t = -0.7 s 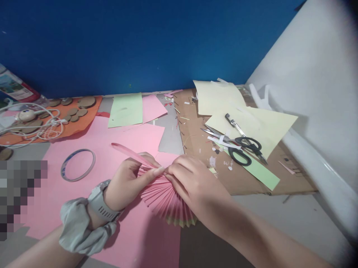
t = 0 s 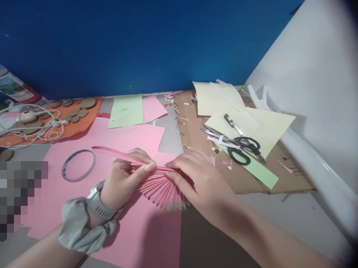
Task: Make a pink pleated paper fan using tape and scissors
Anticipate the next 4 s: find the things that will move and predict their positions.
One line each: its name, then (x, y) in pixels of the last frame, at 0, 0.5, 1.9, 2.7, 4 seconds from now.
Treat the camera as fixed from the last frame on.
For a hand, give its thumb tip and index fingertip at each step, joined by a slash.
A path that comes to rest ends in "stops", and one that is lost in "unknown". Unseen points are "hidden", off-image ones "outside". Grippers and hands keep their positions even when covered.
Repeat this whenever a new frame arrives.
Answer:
pink pleated paper fan: (161, 184) (162, 182) (165, 192) (173, 189) (175, 190)
left hand: (154, 163)/(154, 168) (154, 165)/(154, 168) (154, 166)/(156, 172) (155, 169)/(160, 172) (155, 168)/(159, 175)
right hand: (172, 172)/(168, 175) (173, 172)/(169, 179) (170, 174)/(166, 178) (168, 179)/(162, 173) (171, 175)/(168, 182)

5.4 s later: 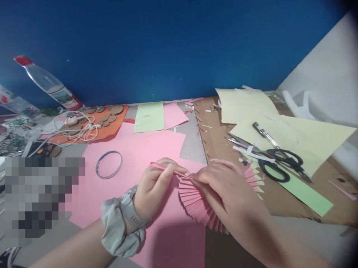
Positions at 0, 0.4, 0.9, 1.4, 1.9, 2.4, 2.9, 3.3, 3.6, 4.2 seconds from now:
pink pleated paper fan: (201, 199) (203, 196) (202, 196) (200, 200) (203, 197) (205, 196) (205, 199) (208, 203) (209, 197) (206, 195)
left hand: (173, 165)/(190, 174) (174, 162)/(175, 173) (171, 161)/(172, 173) (167, 161)/(170, 171) (167, 161)/(165, 169) (165, 158)/(170, 164) (158, 153)/(169, 163) (160, 158)/(166, 165) (166, 166)/(172, 160) (171, 168)/(175, 173)
right hand: (201, 180)/(193, 186) (202, 178)/(195, 179) (201, 178)/(194, 179) (201, 180)/(191, 183) (203, 178)/(195, 181) (203, 175)/(197, 177) (204, 176)/(198, 180) (197, 181)/(193, 173) (207, 182)/(196, 174) (202, 181)/(201, 174)

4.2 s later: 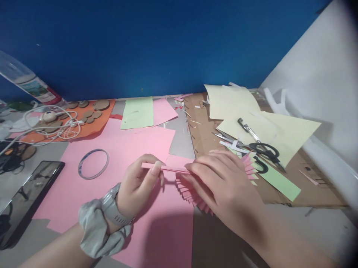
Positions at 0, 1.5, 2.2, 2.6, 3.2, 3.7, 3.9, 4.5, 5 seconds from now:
pink pleated paper fan: (193, 191) (202, 213) (199, 207) (193, 198) (186, 189) (185, 187) (185, 182) (184, 182) (181, 214)
left hand: (158, 165)/(163, 170) (175, 175)/(180, 183) (173, 170)/(175, 182) (171, 171)/(172, 175) (157, 159)/(164, 167) (155, 155)/(160, 165) (154, 153)/(160, 164) (126, 139)/(133, 147) (133, 144)/(142, 149)
right hand: (190, 176)/(188, 170) (184, 181)/(186, 192) (182, 180)/(180, 181) (185, 179)/(187, 184) (191, 171)/(192, 172) (190, 172)/(189, 172) (194, 167)/(189, 161) (196, 166)/(194, 172) (178, 193)/(180, 196)

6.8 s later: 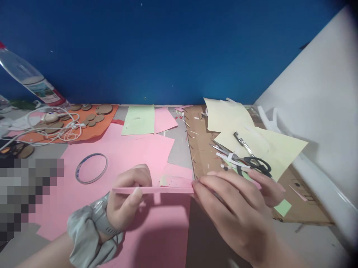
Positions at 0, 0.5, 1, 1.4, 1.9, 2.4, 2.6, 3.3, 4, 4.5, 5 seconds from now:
pink pleated paper fan: (180, 186) (180, 189) (180, 219) (178, 229) (183, 242) (184, 248) (185, 253) (176, 264) outside outside (175, 249)
right hand: (206, 188)/(195, 190) (197, 187)/(186, 183) (183, 195)/(179, 194) (178, 200)/(182, 211) (179, 202)/(184, 215) (179, 197)/(185, 210) (181, 195)/(187, 206) (179, 190)/(176, 187) (181, 183)/(177, 189) (184, 182)/(179, 186) (175, 193)/(183, 196)

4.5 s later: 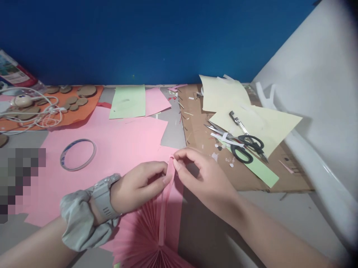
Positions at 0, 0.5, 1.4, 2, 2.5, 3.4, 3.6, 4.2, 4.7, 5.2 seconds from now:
pink pleated paper fan: (156, 243) (168, 224) (173, 209) (170, 208) (166, 202) (160, 207) (160, 207) (160, 207) (159, 206) (154, 211)
left hand: (172, 176)/(163, 187) (166, 160)/(161, 169) (155, 148)/(149, 163) (158, 151)/(145, 166) (150, 144)/(139, 160) (146, 137)/(142, 145) (144, 136)/(139, 147) (142, 137)/(135, 147) (148, 139)/(139, 151) (147, 140)/(138, 155)
right hand: (177, 162)/(172, 166) (167, 173)/(176, 176) (164, 177)/(176, 182) (162, 183)/(177, 184) (161, 183)/(172, 187) (165, 194)/(180, 199) (164, 195)/(180, 201) (163, 194)/(179, 200) (159, 192)/(175, 197) (217, 138)/(203, 159)

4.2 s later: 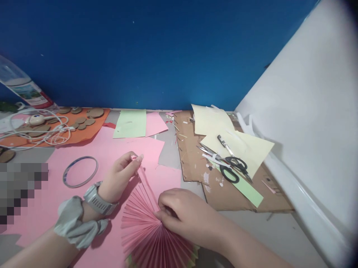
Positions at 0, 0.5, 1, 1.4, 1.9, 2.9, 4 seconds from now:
pink pleated paper fan: (157, 225) (156, 224) (151, 227) (143, 236) (146, 241) (143, 238) (143, 238)
thin roll of tape: (81, 171) (81, 171) (81, 171) (81, 171) (81, 171) (81, 171) (182, 159)
left hand: (143, 157)/(136, 166) (148, 160)/(140, 170) (147, 160)/(138, 173) (153, 166)/(142, 178) (148, 159)/(145, 166) (117, 140)/(122, 150) (171, 173)/(179, 172)
right hand: (159, 213)/(174, 218) (156, 210)/(170, 215) (203, 162)/(194, 179) (287, 133)/(264, 151) (237, 154)/(235, 159) (229, 147)/(231, 155) unknown

